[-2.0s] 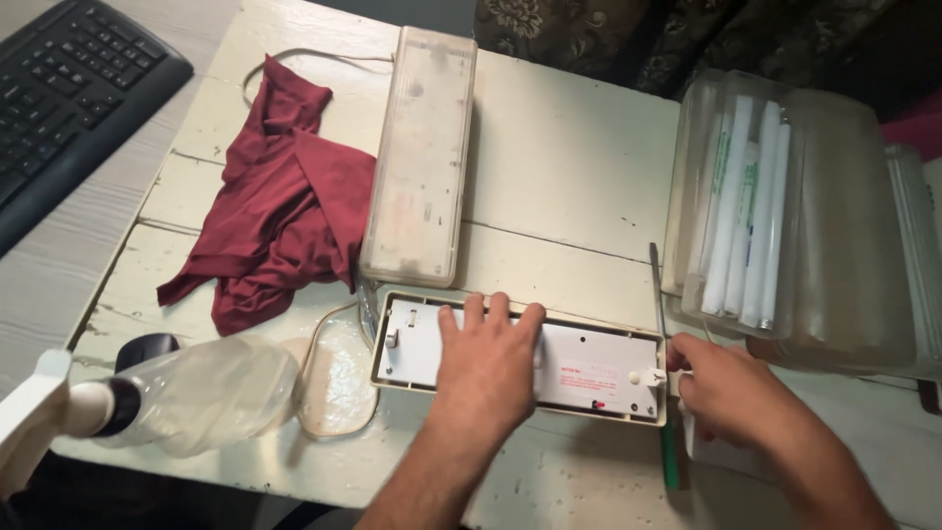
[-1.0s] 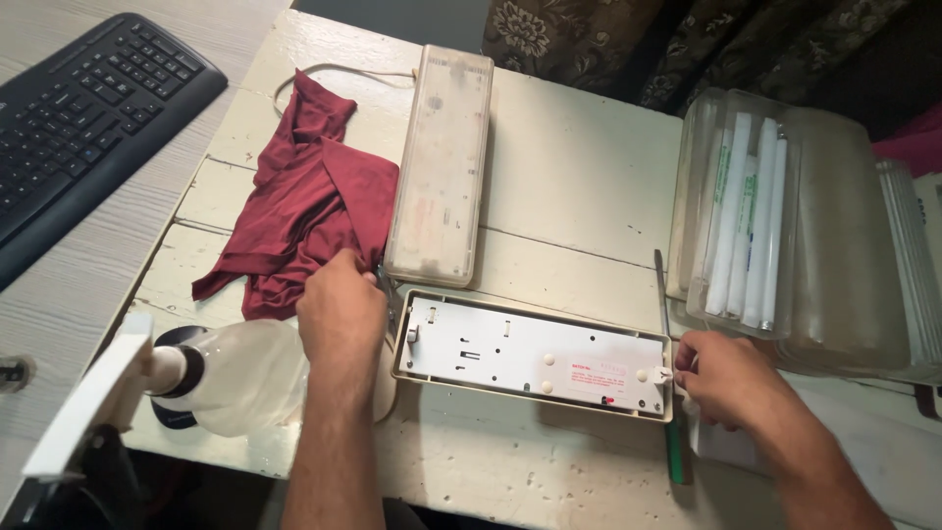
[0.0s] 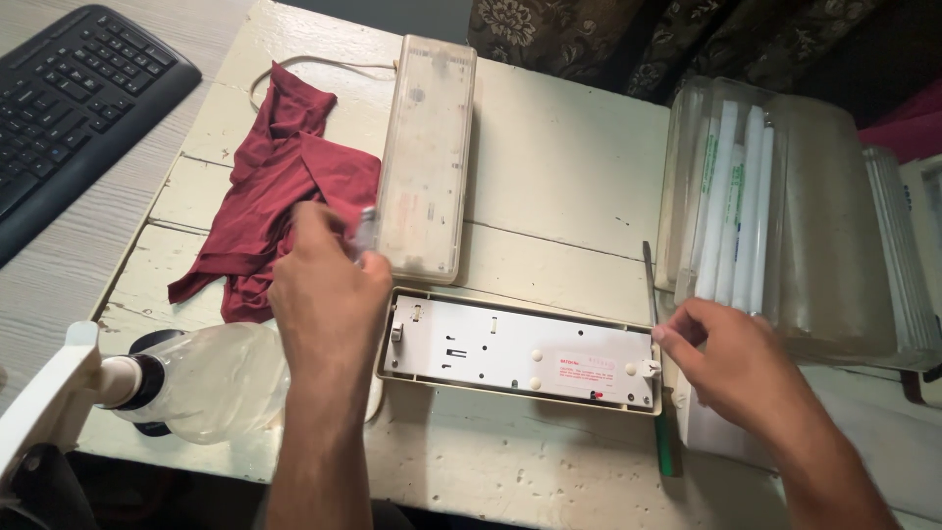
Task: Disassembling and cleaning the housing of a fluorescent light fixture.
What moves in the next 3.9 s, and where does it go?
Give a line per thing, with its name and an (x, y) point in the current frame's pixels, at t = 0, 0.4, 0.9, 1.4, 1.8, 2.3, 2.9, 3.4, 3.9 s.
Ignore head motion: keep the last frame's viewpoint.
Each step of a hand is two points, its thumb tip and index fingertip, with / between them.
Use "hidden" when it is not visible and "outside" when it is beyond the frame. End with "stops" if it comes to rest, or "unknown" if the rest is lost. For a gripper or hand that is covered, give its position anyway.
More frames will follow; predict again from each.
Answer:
beige plastic fixture housing: (518, 352) (518, 352) (519, 350) (502, 330) stops
white fixture plate with circuit board: (518, 350) (518, 350) (519, 350) (502, 330) stops
small clear-handled screwdriver: (364, 236) (669, 343) (712, 371) (698, 345) (696, 350) (681, 346) (674, 340) (679, 339) (673, 351)
left hand: (361, 258)/(326, 229) (647, 360)/(647, 339) (589, 419)/(613, 342) (572, 378)/(590, 320) (572, 378)/(590, 320) (574, 377)/(591, 319) (577, 373)/(593, 317) (578, 374)/(593, 312) (581, 377)/(594, 285)
right hand: (658, 336)/(672, 341) (670, 306)/(651, 311) (694, 369)/(702, 367) (680, 336)/(688, 339) (667, 346)/(674, 341) (654, 348)/(667, 347) (643, 350)/(671, 344) (657, 344)/(667, 328) (665, 360)/(672, 350)

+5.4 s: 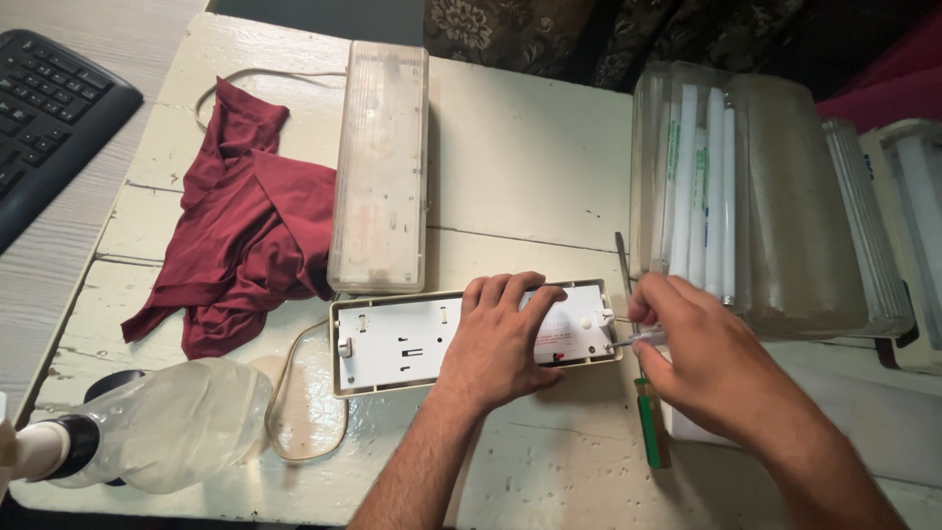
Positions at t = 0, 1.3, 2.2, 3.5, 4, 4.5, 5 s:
small clear-handled screwdriver: (645, 339) (648, 338) (646, 338) (637, 286) (574, 257) (548, 190) (584, 197)
left hand: (555, 379)/(558, 294) (561, 383)/(549, 295) (571, 369)/(527, 310) (547, 275)/(543, 266) (532, 275)/(512, 266) (489, 264)/(483, 256) (381, 270)/(348, 282)
right hand: (629, 346)/(635, 321) (632, 331)/(655, 328) (633, 347)/(644, 329) (623, 277)/(629, 248) (541, 271)/(546, 276) (539, 208)/(546, 208) (587, 224)/(586, 203)

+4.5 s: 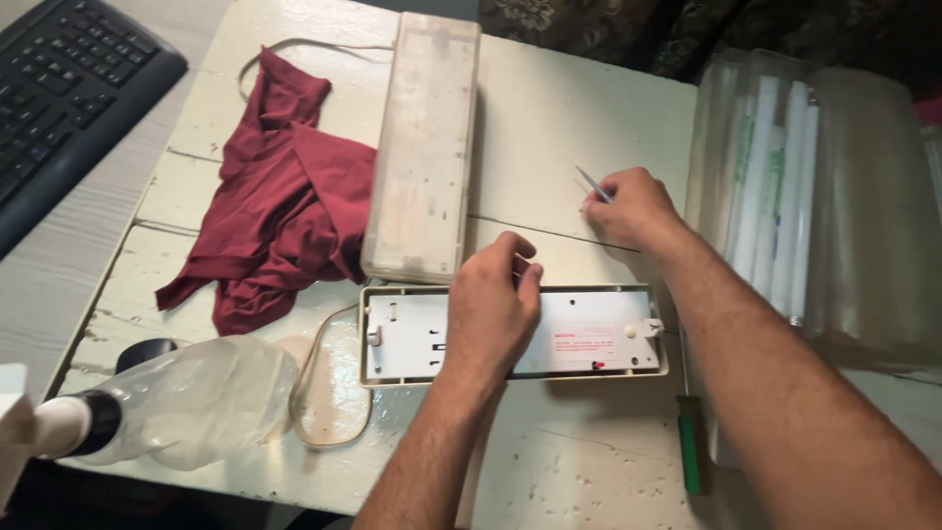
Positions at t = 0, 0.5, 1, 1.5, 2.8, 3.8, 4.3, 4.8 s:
beige plastic fixture housing: (512, 336) (512, 336) (527, 334) (546, 337) stops
white fixture plate with circuit board: (523, 333) (523, 333) (520, 333) (541, 336) (556, 327) stops
small clear-handled screwdriver: (598, 188) (642, 201) (540, 339) (463, 364) (419, 353) (422, 354) (419, 360) (419, 367)
left hand: (534, 267)/(528, 258) (422, 267)/(386, 276) (398, 314)/(395, 323) (410, 331)/(394, 325) (410, 333)/(400, 321) stops
right hand: (586, 206)/(593, 206) (643, 231)/(643, 208) (530, 361)/(548, 346) (444, 369)/(453, 362) (406, 367)/(419, 358) (414, 366)/(422, 358) (405, 374)/(413, 367) (402, 395)/(435, 375)

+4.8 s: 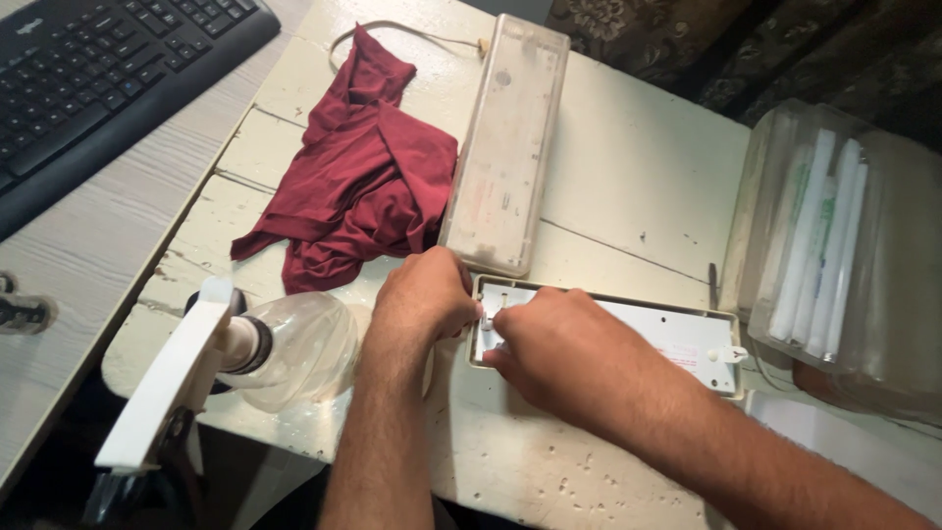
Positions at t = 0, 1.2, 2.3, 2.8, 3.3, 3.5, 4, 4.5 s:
small clear-handled screwdriver: (502, 346) hidden hidden (496, 352) (513, 344) (530, 335) (533, 336) (487, 346)
right hand: (485, 369)/(514, 355) (508, 373)/(498, 352) (513, 359)/(491, 338) (477, 384)/(518, 341) (514, 355)/(523, 337) (526, 351)/(530, 329) (522, 352)/(520, 345) (492, 364)/(503, 355)

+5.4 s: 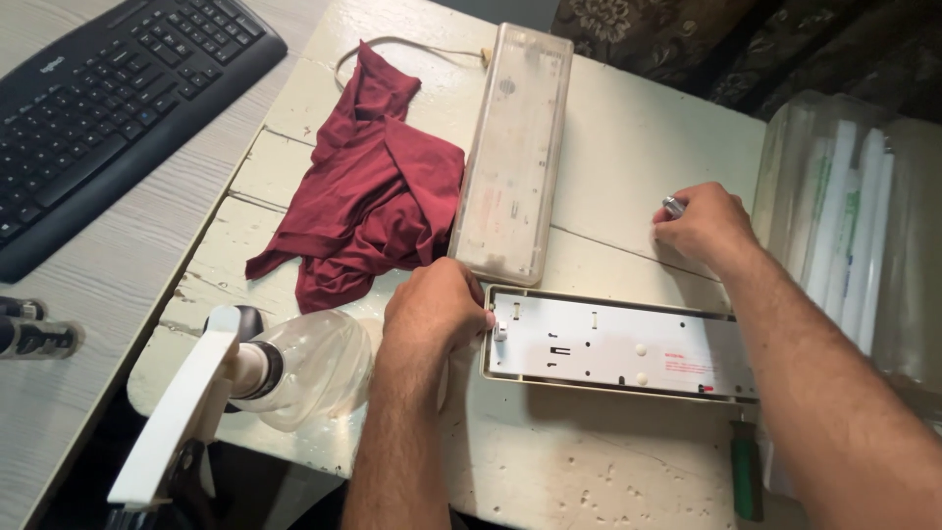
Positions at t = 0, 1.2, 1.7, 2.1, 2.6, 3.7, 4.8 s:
beige plastic fixture housing: (624, 346) (618, 358) (626, 359) (629, 363) (629, 359) (614, 355) (636, 368)
white fixture plate with circuit board: (623, 344) (598, 345) (597, 345) (597, 348) (600, 347) (594, 346) (605, 341)
small clear-handled screwdriver: (673, 208) (701, 368) (689, 369) (689, 367) (691, 370) (695, 328) (611, 347)
left hand: (489, 325)/(477, 312) (477, 329)/(492, 314) (487, 338)/(499, 321) (490, 342)/(497, 324) (522, 396)/(519, 294) (505, 334)/(475, 326) (564, 301)/(499, 270)
right hand: (659, 234)/(661, 225) (673, 357)/(692, 362) (664, 353)/(661, 362) (666, 348)/(660, 365) (667, 359)/(662, 370) (668, 321)/(663, 335) (573, 388)/(599, 290)

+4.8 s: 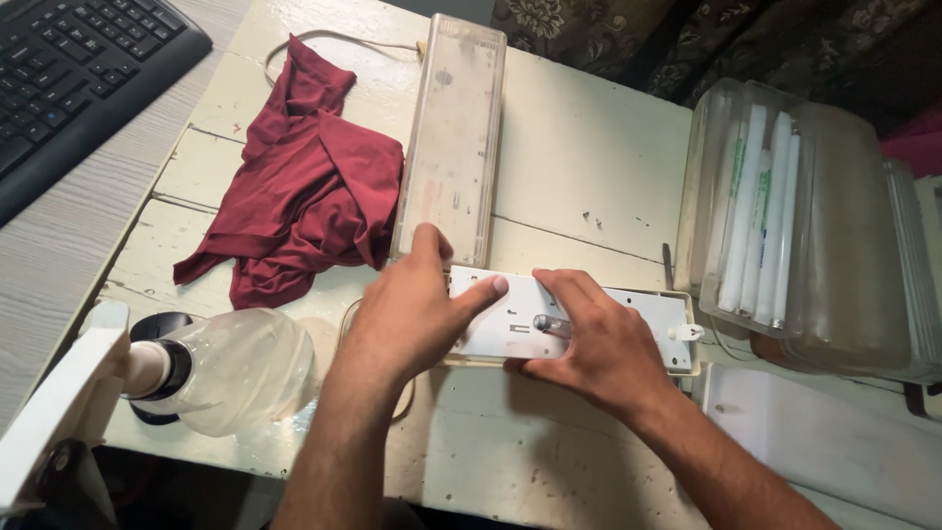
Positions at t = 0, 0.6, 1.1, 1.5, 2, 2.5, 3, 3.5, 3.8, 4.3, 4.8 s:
beige plastic fixture housing: (548, 333) (566, 328) stops
white fixture plate with circuit board: (545, 319) (549, 322) (546, 313) (571, 287) (631, 254) (614, 247) (633, 232) (653, 225) (643, 250) (588, 283) (548, 295)
small clear-handled screwdriver: (552, 325) (634, 330) (643, 320) (681, 303) (747, 297) (742, 298) (745, 291) (738, 285) (724, 303) (674, 315) (627, 295)
white Toshiba tube sleeve: hidden hidden hidden (520, 324) (520, 324) (585, 320) (540, 308) (529, 200) (475, 128) (418, 123) (406, 125)
left hand: (500, 283)/(439, 258) (463, 287)/(454, 274) (452, 271)/(446, 263) (441, 199)/(457, 206) (511, 303)/(515, 307) (522, 328)/(526, 326) (460, 289)/(460, 295) (415, 249)/(453, 272) (401, 220)/(433, 231) (412, 213)/(449, 206) (399, 201)/(425, 201)
right hand: (518, 368)/(538, 272) (613, 388)/(615, 280) (619, 368)/(617, 279) (643, 358)/(638, 270) (702, 348)/(690, 273) (681, 345)/(676, 270) (688, 331)/(678, 265) (711, 318)/(652, 300) (721, 335)/(633, 316) (683, 324)/(587, 334) (605, 304)/(567, 315)

